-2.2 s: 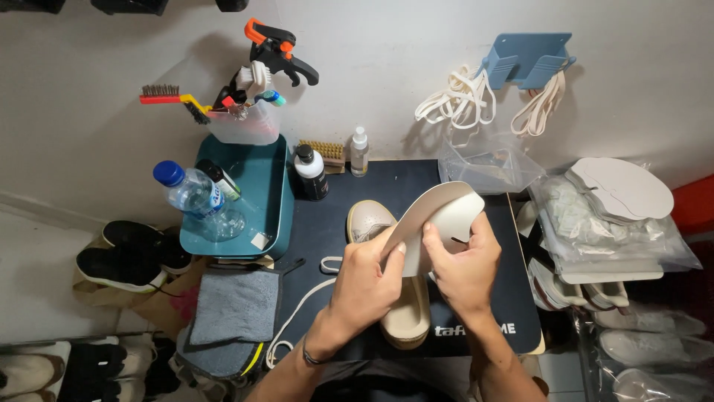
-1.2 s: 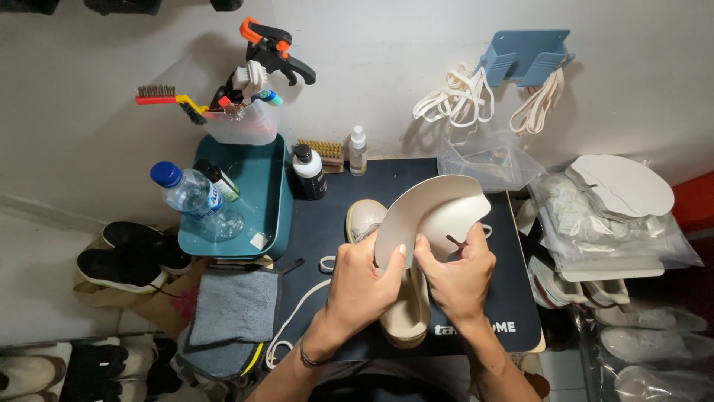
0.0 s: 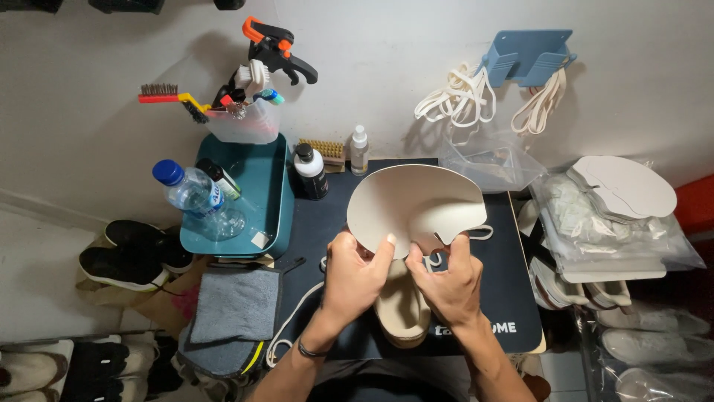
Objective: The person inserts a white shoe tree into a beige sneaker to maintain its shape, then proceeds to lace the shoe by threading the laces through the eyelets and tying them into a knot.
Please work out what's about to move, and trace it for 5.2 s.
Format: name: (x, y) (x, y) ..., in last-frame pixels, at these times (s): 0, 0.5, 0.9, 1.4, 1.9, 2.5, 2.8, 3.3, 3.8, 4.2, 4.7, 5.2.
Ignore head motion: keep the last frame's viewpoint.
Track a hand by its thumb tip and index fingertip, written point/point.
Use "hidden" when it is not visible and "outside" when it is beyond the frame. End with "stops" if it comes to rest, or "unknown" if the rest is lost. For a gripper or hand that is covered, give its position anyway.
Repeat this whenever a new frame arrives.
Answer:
white cardboard shoe insert: (416, 205) (376, 234) (364, 249) (365, 271) (368, 275) (407, 276) (402, 275) (414, 290) (385, 277) (380, 274) (379, 271) (391, 271)
beige sneaker: (395, 281) (395, 281) (395, 281) (395, 281) (395, 281) (395, 281) (395, 281) (382, 271) (371, 256) (374, 253) (371, 255) (378, 267)
left hand: (386, 242)/(380, 256) (355, 230)/(341, 204) (344, 276)/(333, 200) (363, 314)/(332, 205) (325, 259)/(357, 224) (372, 271)/(394, 234) (372, 268)/(382, 246) (379, 247)/(367, 228) (364, 248)/(371, 244) (363, 253)/(369, 249) (365, 259)/(369, 256) (371, 262)/(375, 258)
right hand: (420, 249)/(441, 254) (407, 259)/(409, 242) (409, 269)/(417, 244) (387, 323)/(412, 229) (387, 329)/(409, 243) (407, 317)/(425, 256) (402, 316)/(420, 260) (419, 327)/(440, 284) (379, 296)/(404, 270) (371, 280)/(396, 269) (362, 281)/(394, 283) (402, 273)/(426, 249)

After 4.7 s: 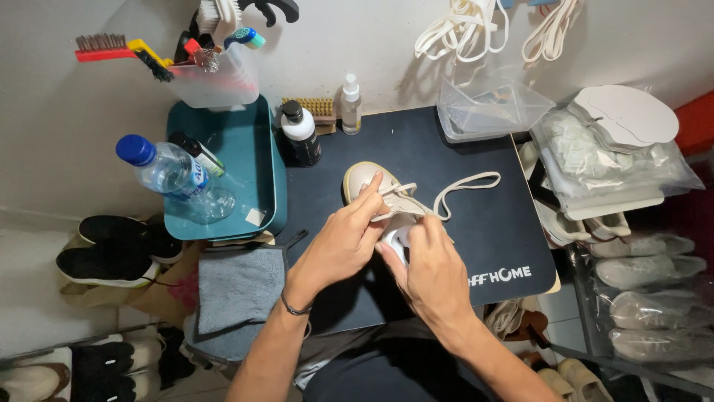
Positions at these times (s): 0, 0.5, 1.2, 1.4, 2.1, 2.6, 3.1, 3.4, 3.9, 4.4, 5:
white cardboard shoe insert: (397, 234) (408, 232) (412, 245) (414, 246) (411, 231) (403, 224) (400, 221) stops
beige sneaker: (392, 218) (399, 230) (410, 224) (416, 223) (425, 230) (425, 234) (418, 234) (419, 230) (413, 227) (414, 226) (411, 221)
left hand: (383, 223)/(387, 219) (390, 225)/(393, 220) (410, 253)/(387, 204) (413, 246)/(395, 215) (408, 252)/(377, 220) (408, 254)/(380, 225) (401, 249)/(393, 259) (392, 242)/(386, 253) (391, 239)/(381, 249) (393, 231)/(377, 237) (392, 241)/(381, 256)
right hand: (381, 247)/(414, 244) (419, 233)/(444, 205) (424, 243)/(436, 222) (423, 236)/(437, 219) (430, 240)/(434, 219) (419, 220)/(429, 219) (421, 217)/(435, 222) (414, 228)/(434, 220) (424, 227)/(436, 218) (423, 220)/(435, 221) (426, 239)/(436, 226)

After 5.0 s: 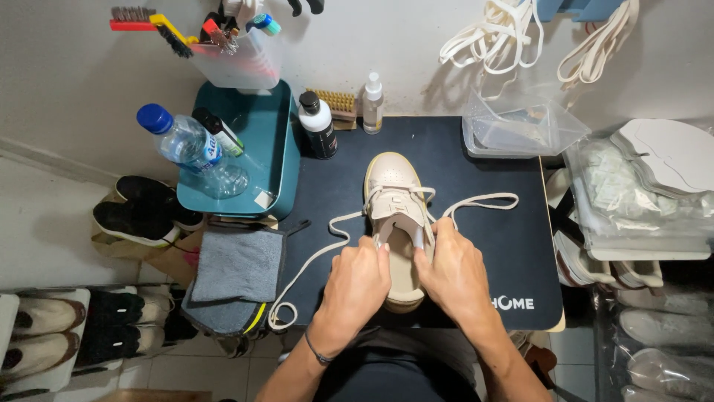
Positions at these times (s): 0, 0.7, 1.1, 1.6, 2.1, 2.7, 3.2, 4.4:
left hand: (384, 247)/(372, 260) (383, 233)/(370, 234) (386, 229)/(371, 241) (386, 226)/(372, 240) (386, 225)/(377, 236) (385, 238)/(375, 238) (386, 235)/(370, 243) (384, 251)/(370, 248)
right hand: (420, 251)/(432, 239) (414, 232)/(426, 217) (414, 222)/(430, 228) (408, 206)/(405, 197) (424, 218)/(409, 206) (415, 233)/(434, 214) (418, 247)/(435, 224) (422, 248)/(436, 218)

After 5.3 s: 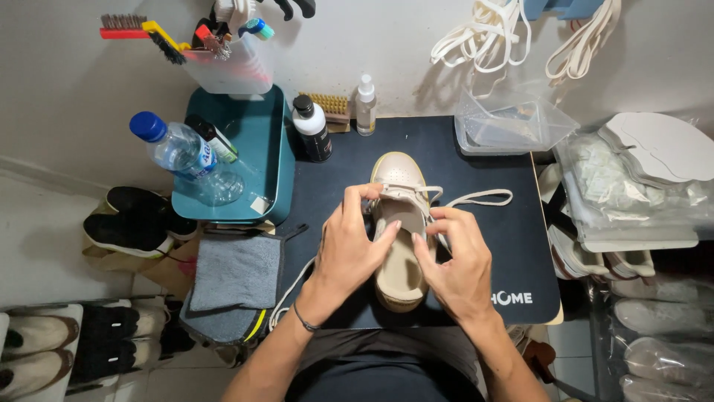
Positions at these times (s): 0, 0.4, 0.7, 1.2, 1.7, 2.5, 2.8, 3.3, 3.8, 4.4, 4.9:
left hand: (394, 224)/(375, 197) (392, 229)/(390, 240) (403, 229)/(397, 240) (404, 234)/(392, 241) (397, 228)/(393, 227) (393, 222)/(383, 237) (390, 228)/(385, 240) (390, 243)/(386, 245) (387, 227)/(384, 203) (399, 211)/(403, 208) (383, 220)/(384, 202)
right hand: (417, 232)/(427, 229) (422, 228)/(425, 230) (420, 230)/(425, 239) (414, 230)/(419, 224) (425, 237)/(421, 206) (419, 230)/(424, 231) (421, 231)/(425, 237) (423, 238)/(421, 235) (429, 227)/(422, 205) (415, 240)/(416, 234) (411, 217)/(414, 215)

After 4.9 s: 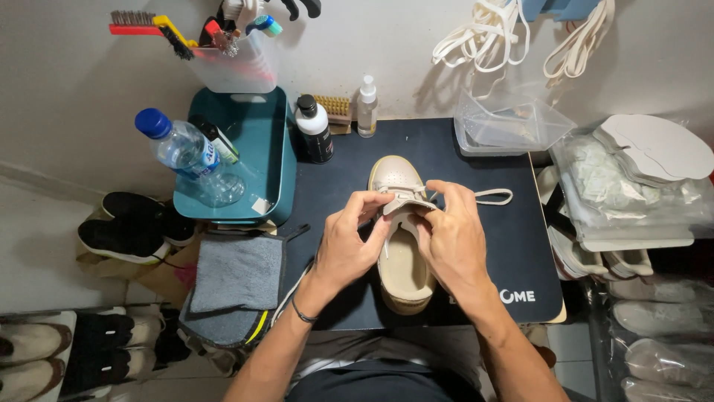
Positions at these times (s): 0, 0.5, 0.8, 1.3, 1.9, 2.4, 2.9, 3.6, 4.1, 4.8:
white cardboard shoe insert: (404, 219) (402, 223) (406, 235) (476, 216) (500, 190) (709, 129) (670, 123) (657, 134) stops
beige sneaker: (403, 232) (401, 232) (402, 231) (401, 231) (401, 231) (401, 231) (401, 231) (411, 232) (400, 232) (388, 239)
left hand: (388, 217)/(389, 198) (385, 221)/(386, 201) (375, 216)/(382, 199) (441, 186)/(443, 139) (505, 182)/(476, 127) (458, 168)/(457, 132) (459, 175)/(458, 151) (407, 218)/(410, 194) (392, 224)/(404, 219) (359, 236)/(372, 217)
right hand: (414, 216)/(417, 214) (413, 223)/(417, 223) (426, 240)/(428, 237) (500, 210)/(497, 198) (495, 236)/(509, 174) (687, 152)/outside (649, 134)/outside (434, 231)/(436, 195) (430, 240)/(425, 223) (391, 267)/(405, 231)

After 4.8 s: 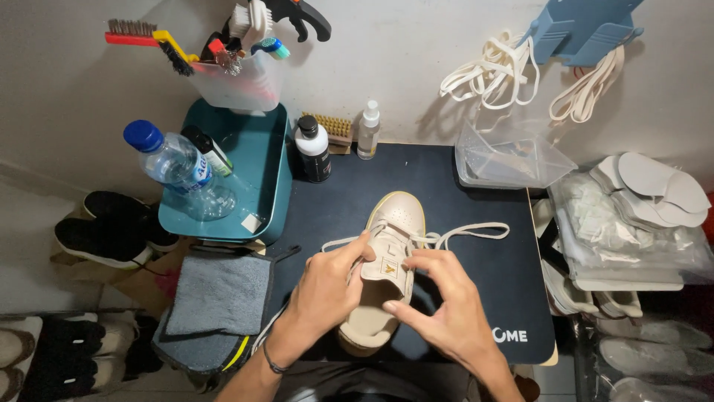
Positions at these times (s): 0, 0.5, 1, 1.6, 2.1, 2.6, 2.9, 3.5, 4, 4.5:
cream shoelace: (408, 236) (400, 234) (405, 230) (416, 226) (410, 228) (397, 233) (398, 242) (447, 117) (481, 73) (440, 120)
left hand: (356, 268)/(371, 249) (366, 230)/(368, 228) (365, 214)/(359, 230) (383, 182)/(394, 160) (324, 242)/(326, 238) (306, 269)/(298, 274) (360, 188)/(359, 185) (421, 111)/(432, 104) (412, 110)/(419, 123) (427, 134)/(419, 154)
right hand: (388, 305)/(405, 268) (433, 236)/(430, 231) (439, 195)/(428, 191) (437, 203)/(431, 183) (444, 225)/(437, 219) (436, 219)/(435, 218) (461, 190)/(462, 166) (437, 138)/(434, 118) (532, 98)/(514, 123) (429, 150)/(427, 163)

